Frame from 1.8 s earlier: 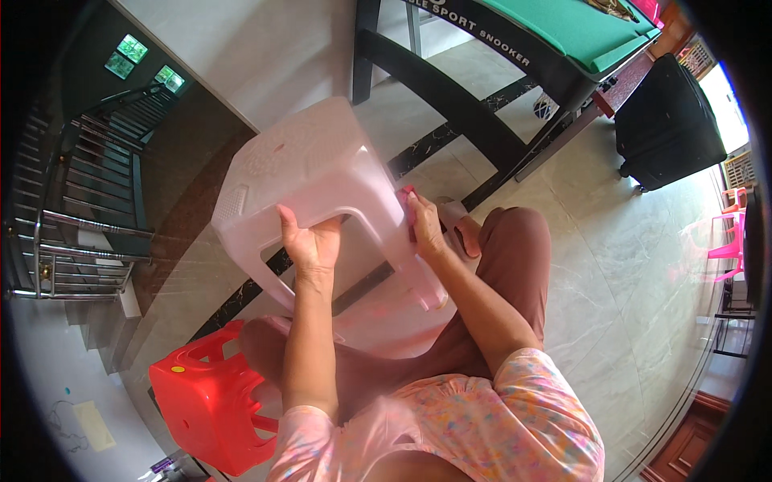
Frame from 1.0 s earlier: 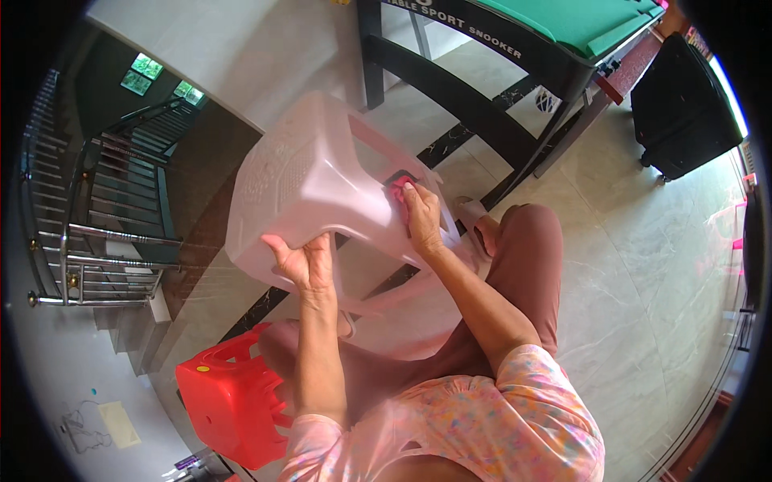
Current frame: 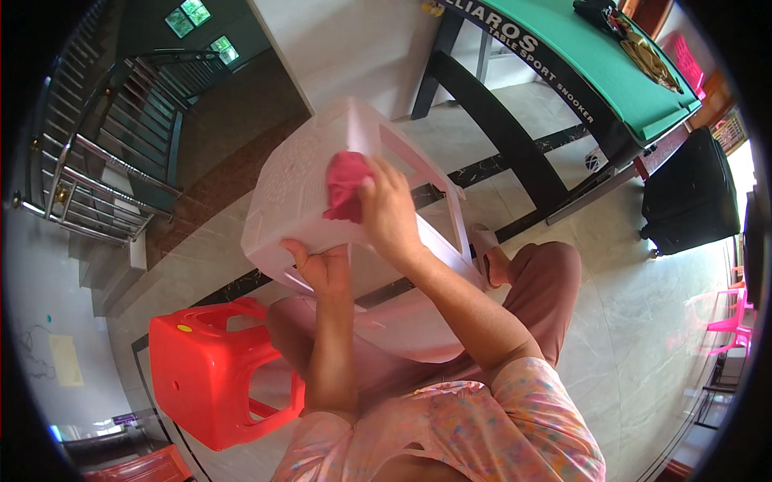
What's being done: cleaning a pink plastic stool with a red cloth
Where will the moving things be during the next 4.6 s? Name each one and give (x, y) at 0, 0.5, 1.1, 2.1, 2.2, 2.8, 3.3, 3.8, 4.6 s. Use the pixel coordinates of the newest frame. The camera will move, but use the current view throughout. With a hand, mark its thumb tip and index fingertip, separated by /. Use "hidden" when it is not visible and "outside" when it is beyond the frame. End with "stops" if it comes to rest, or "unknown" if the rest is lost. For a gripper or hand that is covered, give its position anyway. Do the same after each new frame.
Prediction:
pale pink plastic stool: (340, 223) (335, 219) (345, 211) (331, 216) (333, 216) (331, 214) (322, 211) (329, 210) (331, 212)
red cloth: (349, 187) (344, 186) (408, 241) (391, 218) (348, 212) (432, 226) (362, 219) (411, 222) (398, 217)
left hand: (278, 248)/(295, 214) (280, 246)/(298, 212) (261, 242)/(278, 205) (275, 212)/(285, 204) (276, 213)/(287, 206) (271, 207)/(277, 200) (275, 208)/(283, 201) (281, 208)/(288, 198) (282, 208)/(288, 200)
right hand: (363, 188)/(368, 163) (335, 219)/(346, 170) (403, 259)/(413, 228) (367, 241)/(382, 210) (334, 240)/(347, 203) (428, 238)/(436, 217) (372, 239)/(362, 211) (394, 247)/(399, 214) (383, 240)/(389, 212)

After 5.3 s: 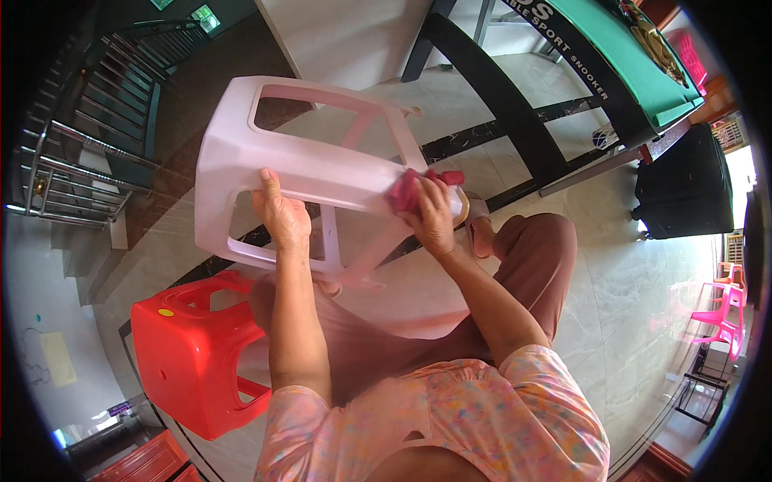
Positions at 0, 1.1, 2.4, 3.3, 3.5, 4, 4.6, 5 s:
pale pink plastic stool: (311, 174) (324, 185) (310, 184) (320, 176) stops
red cloth: (415, 189) (300, 170) (356, 182) (436, 208) (433, 209) (390, 209) (436, 211) (354, 217)
left hand: (264, 171)/(271, 161) (266, 193)/(289, 173) (232, 191)/(247, 172) (238, 185)/(255, 167) (239, 184)/(257, 166) (240, 186)/(254, 167) (236, 192)/(251, 171) (238, 198)/(252, 176)
right hand: (401, 213)/(413, 179) (309, 200)/(307, 154) (361, 213)/(360, 176) (428, 211)/(442, 208) (423, 217)/(438, 213) (380, 228)/(388, 219) (430, 219)/(428, 214) (369, 231)/(372, 217)

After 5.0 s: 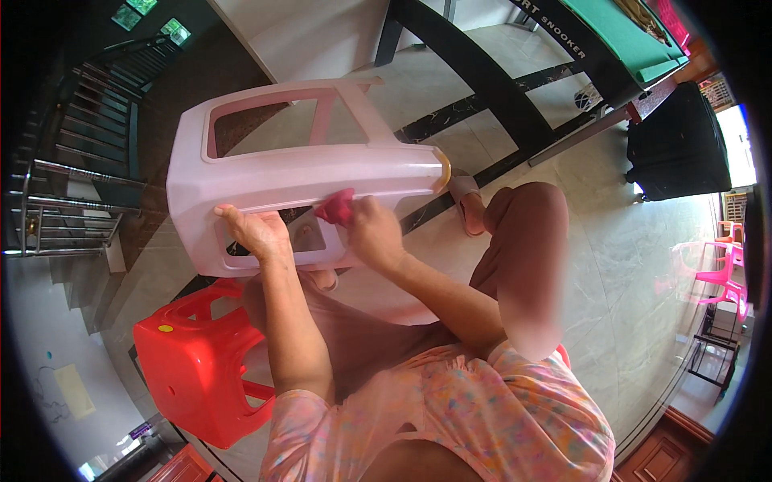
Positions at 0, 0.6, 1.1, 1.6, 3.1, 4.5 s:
pale pink plastic stool: (296, 176) (307, 170) (310, 168) (319, 163) (309, 170) (309, 184)
red cloth: (337, 208) (327, 196) (398, 188) (300, 197) (413, 180) (412, 207)
left hand: (217, 206)/(229, 182) (249, 202)/(274, 176) (251, 196)/(281, 159) (257, 200)/(295, 176) (238, 205)/(267, 165) (236, 210)/(254, 178)
right hand: (353, 221)/(355, 206) (333, 218)/(338, 208) (397, 201)/(399, 190) (315, 214)/(322, 204) (436, 204)/(409, 164) (390, 229)/(401, 195)

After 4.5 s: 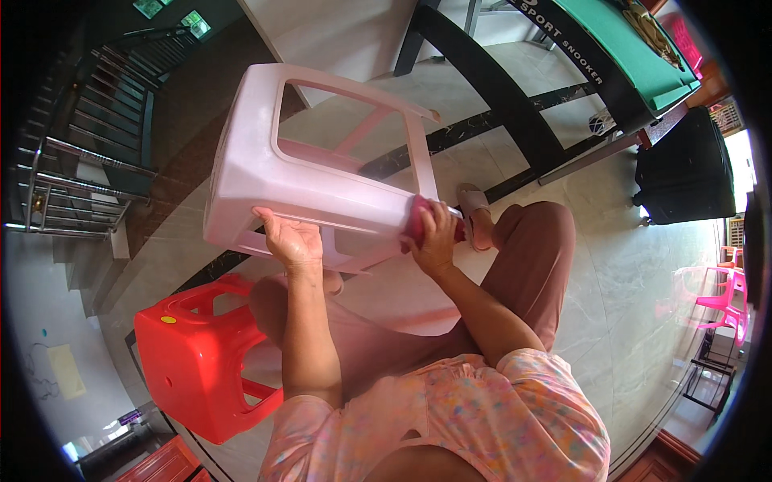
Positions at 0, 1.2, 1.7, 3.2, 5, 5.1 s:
pale pink plastic stool: (323, 190) (332, 189) (351, 190) (340, 198) stops
red cloth: (422, 219) (432, 218) (445, 214) (418, 195) (387, 234) (383, 247)
left hand: (249, 210)/(269, 180) (235, 214)/(252, 188) (239, 193)/(261, 174) (265, 193)/(247, 187) (258, 198)/(243, 198) (262, 197)/(247, 194)
right hand: (399, 239)/(413, 207) (425, 210)/(441, 206) (432, 212)/(457, 205) (408, 208)/(416, 193) (389, 240)/(387, 233) (388, 249)/(385, 245)

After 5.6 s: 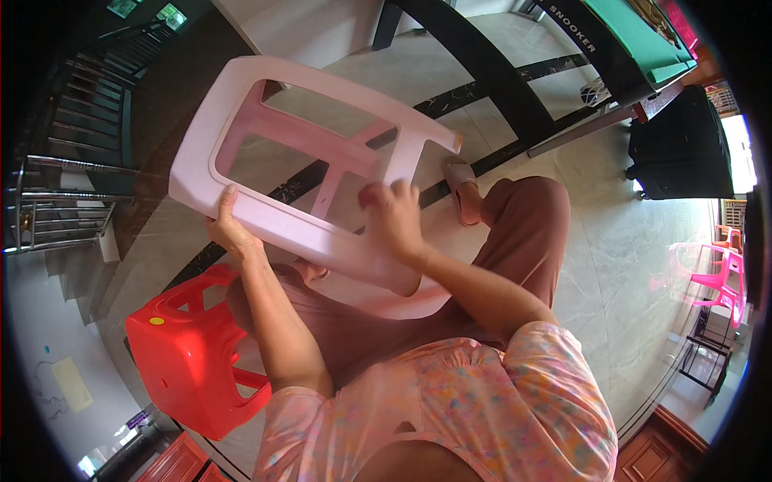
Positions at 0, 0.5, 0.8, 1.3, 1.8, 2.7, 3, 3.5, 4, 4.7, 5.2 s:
pale pink plastic stool: (311, 184) (313, 183) (312, 184) (315, 181) (314, 183) (318, 178) (325, 170) (352, 153) (349, 155) (350, 151) (343, 158)
red cloth: (370, 196) (400, 134) (376, 194) (406, 140) (361, 229) (359, 246) (353, 180) (320, 209) (421, 135) (428, 139) (401, 164)
left hand: (229, 187)/(218, 186) (234, 185)/(221, 180) (234, 185)/(220, 182) (240, 181)/(225, 178) (233, 182)/(222, 181) (235, 195)/(248, 184) (252, 202)/(272, 177) (255, 203)/(289, 175) (271, 203)/(294, 178) (272, 206)/(296, 183) (272, 209)/(301, 186)
right hand: (376, 206)/(369, 197) (399, 146)/(397, 133) (378, 208)/(374, 200) (410, 151)/(408, 139) (360, 249)/(363, 226) (365, 260)/(359, 242) (353, 200)/(358, 169) (328, 236)/(329, 201) (404, 147)/(424, 138) (423, 143)/(433, 141) (396, 170)/(408, 165)

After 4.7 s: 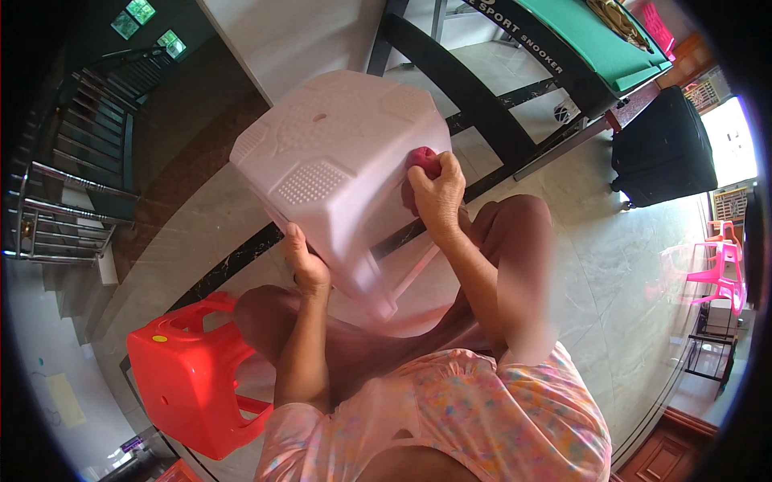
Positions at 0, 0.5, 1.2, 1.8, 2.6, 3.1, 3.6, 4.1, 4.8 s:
red cloth: (420, 167) (396, 191) (428, 173) (429, 170) (376, 225) (396, 203) (404, 193) (416, 168) (422, 173)
left hand: (279, 230)/(300, 210) (280, 233)/(305, 214) (309, 236)/(320, 221) (311, 238)/(326, 224) (300, 238)/(320, 217) (305, 235)/(320, 216) (302, 235)/(322, 232) (300, 232)/(324, 238) (296, 232)/(305, 209)
right hand: (415, 171)/(424, 169) (392, 197)/(403, 192) (419, 174)/(429, 171) (424, 169)/(431, 170) (372, 231)/(384, 224) (390, 205)/(402, 202) (394, 195)/(402, 194) (413, 165)/(420, 167) (436, 155)/(429, 150)

